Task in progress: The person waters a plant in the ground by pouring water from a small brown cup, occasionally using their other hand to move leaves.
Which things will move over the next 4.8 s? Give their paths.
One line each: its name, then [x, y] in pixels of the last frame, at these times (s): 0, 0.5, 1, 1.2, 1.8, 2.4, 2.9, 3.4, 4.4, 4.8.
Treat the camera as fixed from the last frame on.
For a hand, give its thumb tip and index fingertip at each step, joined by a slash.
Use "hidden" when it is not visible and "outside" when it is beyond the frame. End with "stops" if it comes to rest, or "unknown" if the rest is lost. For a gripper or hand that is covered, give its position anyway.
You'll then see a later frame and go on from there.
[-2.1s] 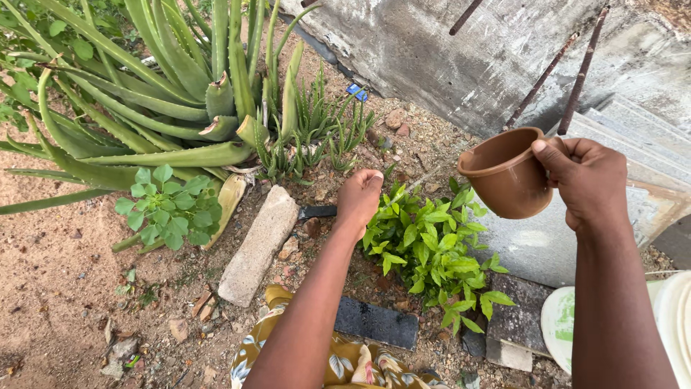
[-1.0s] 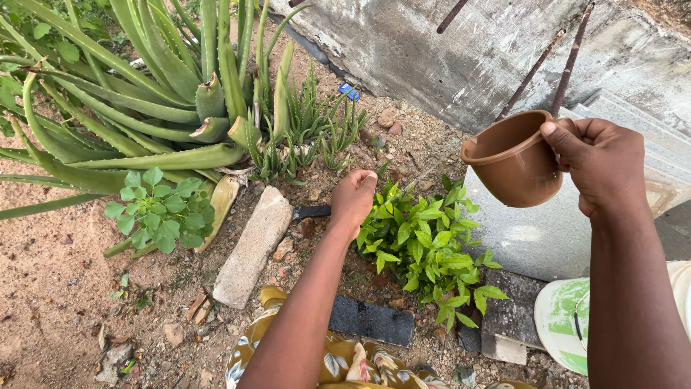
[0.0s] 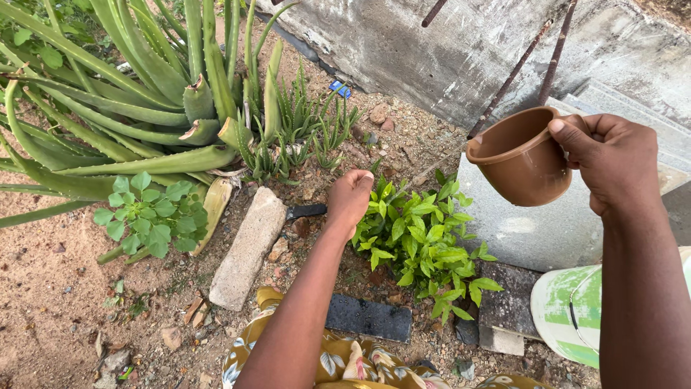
small brown plastic cup: [519, 157] [541, 172] [565, 188] [572, 194] [597, 226] [623, 251] [635, 268] [638, 278] outside outside
left hand: [371, 178]/[373, 177] [372, 180]/[374, 178] [374, 182]/[376, 181] [374, 182]/[376, 182] [375, 184]/[376, 184] [376, 185]/[376, 184] [379, 187]/[379, 185] [374, 192]/[374, 189] [375, 204]/[373, 201] [378, 206]/[375, 203]
right hand: [556, 124]/[562, 132] [580, 141]/[584, 146] [606, 160]/[613, 167] [615, 167]/[621, 173] [640, 199]/[644, 207] [667, 228]/[671, 235] [677, 247]/[683, 257] outside outside outside

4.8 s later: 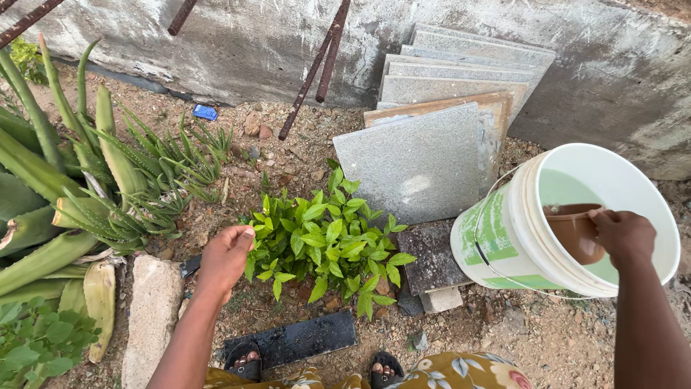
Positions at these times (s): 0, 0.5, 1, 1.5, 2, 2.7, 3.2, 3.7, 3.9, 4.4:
small brown plastic cup: [574, 232] [609, 212] [544, 177] [401, 171] [349, 151] [331, 133] [326, 129] [331, 128] stops
left hand: [251, 234]/[253, 230] [250, 225]/[253, 222] [246, 223]/[248, 219] [243, 217]/[246, 215] [238, 217]/[242, 212] stops
right hand: [591, 215]/[601, 223] [593, 199]/[596, 201] [552, 168]/[548, 170] [444, 143]/[439, 146] [375, 112]/[378, 118] [349, 90]/[358, 96] [343, 83]/[354, 91] [347, 79]/[359, 89] [349, 79]/[361, 85] [352, 79]/[364, 84]

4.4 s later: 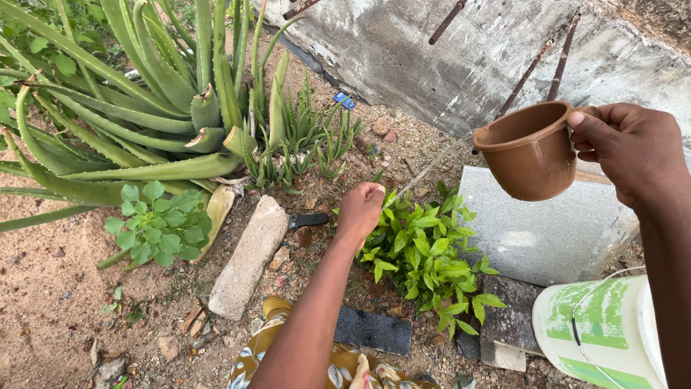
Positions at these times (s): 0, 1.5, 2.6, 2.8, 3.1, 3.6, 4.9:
right hand: [576, 116]/[577, 124] [578, 111]/[580, 121] [564, 101]/[569, 108] [563, 101]/[569, 108] [561, 102]/[568, 108] [566, 107]/[572, 113] [585, 122]/[588, 130]

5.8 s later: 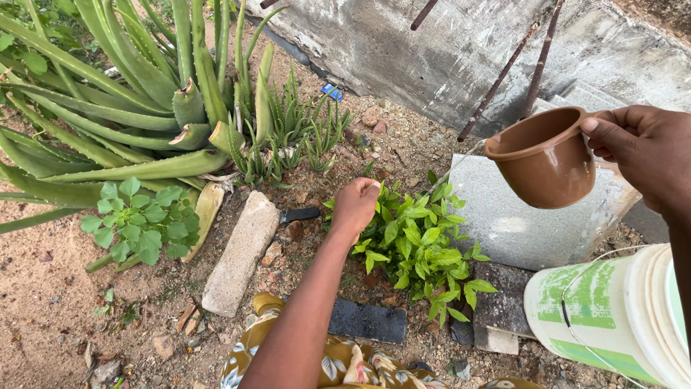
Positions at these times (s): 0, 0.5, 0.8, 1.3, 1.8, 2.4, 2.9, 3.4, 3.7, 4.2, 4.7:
small brown plastic cup: [542, 158] [550, 166] [555, 174] [566, 181] [576, 190] [587, 199] [593, 211] [598, 215] [602, 216] [598, 217] [577, 218]
left hand: [377, 187]/[378, 188] [377, 189]/[378, 188] [378, 190]/[378, 189] [379, 189]/[379, 189] [378, 191]/[378, 189] [378, 191]/[378, 190] [379, 194]/[379, 192] [390, 201]/[390, 198] [439, 238]/[442, 239] [569, 314]/[532, 262] [598, 320]/[552, 252]
right hand: [589, 120]/[593, 126] [598, 133]/[599, 138] [602, 141]/[604, 145] [614, 149]/[614, 156] [623, 157]/[628, 163] [634, 168]/[638, 176] [640, 181]/[647, 189] [644, 186]/[649, 193] [648, 186]/[652, 194] [645, 188]/[651, 192] [622, 191]/[625, 193]

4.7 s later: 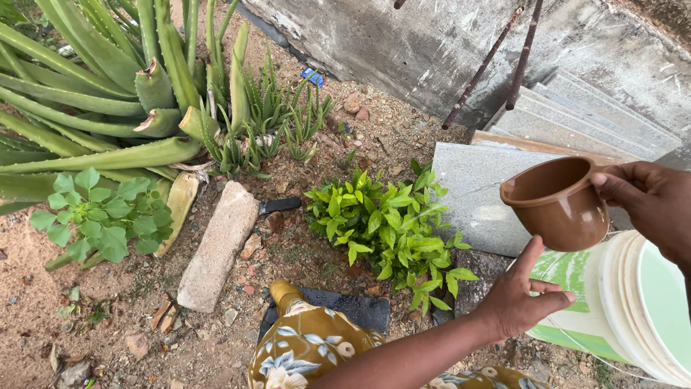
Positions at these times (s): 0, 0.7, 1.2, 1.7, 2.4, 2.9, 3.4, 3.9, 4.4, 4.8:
small brown plastic cup: [555, 203] [553, 208] [559, 218] [574, 226] [567, 225] outside [641, 305] [631, 295] [668, 308] [674, 268]
left hand: [574, 301]/[532, 237] [572, 306]/[538, 244] [538, 296]/[521, 255] [406, 197]/[402, 191] [391, 199]/[387, 195] [385, 211]/[380, 205] [386, 221]/[380, 215] [388, 225]/[382, 218] [392, 225]/[384, 216] [379, 210]/[372, 204]
right hand: [599, 176]/[601, 178] [594, 186]/[598, 188] [598, 196]/[604, 199] [608, 207]/[615, 208] [617, 220]/[619, 225] outside [652, 314]/[663, 319] [632, 302]/[644, 310] [677, 308]/[679, 310] [665, 286]/[661, 283]

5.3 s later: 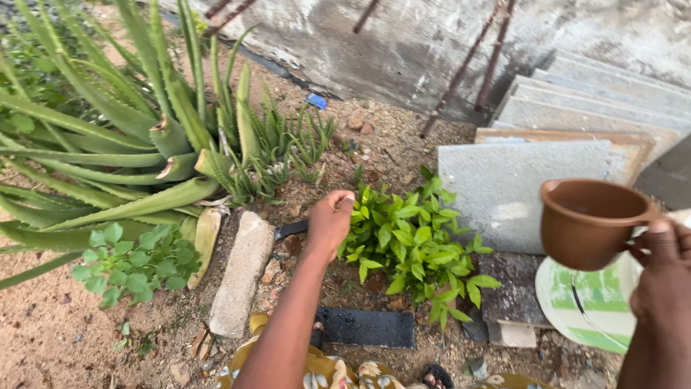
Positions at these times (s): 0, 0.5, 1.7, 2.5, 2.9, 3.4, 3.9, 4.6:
small brown plastic cup: [591, 223] [472, 203] [438, 183] [480, 194] [498, 200] [514, 205] [531, 212] [556, 218]
right hand: [636, 227]/[632, 222] [518, 193]/[515, 190] [463, 161]/[467, 161] [510, 172]/[514, 173] [529, 179]/[534, 179] [548, 183]/[552, 184] [567, 192]/[572, 193] [596, 197]/[604, 198]

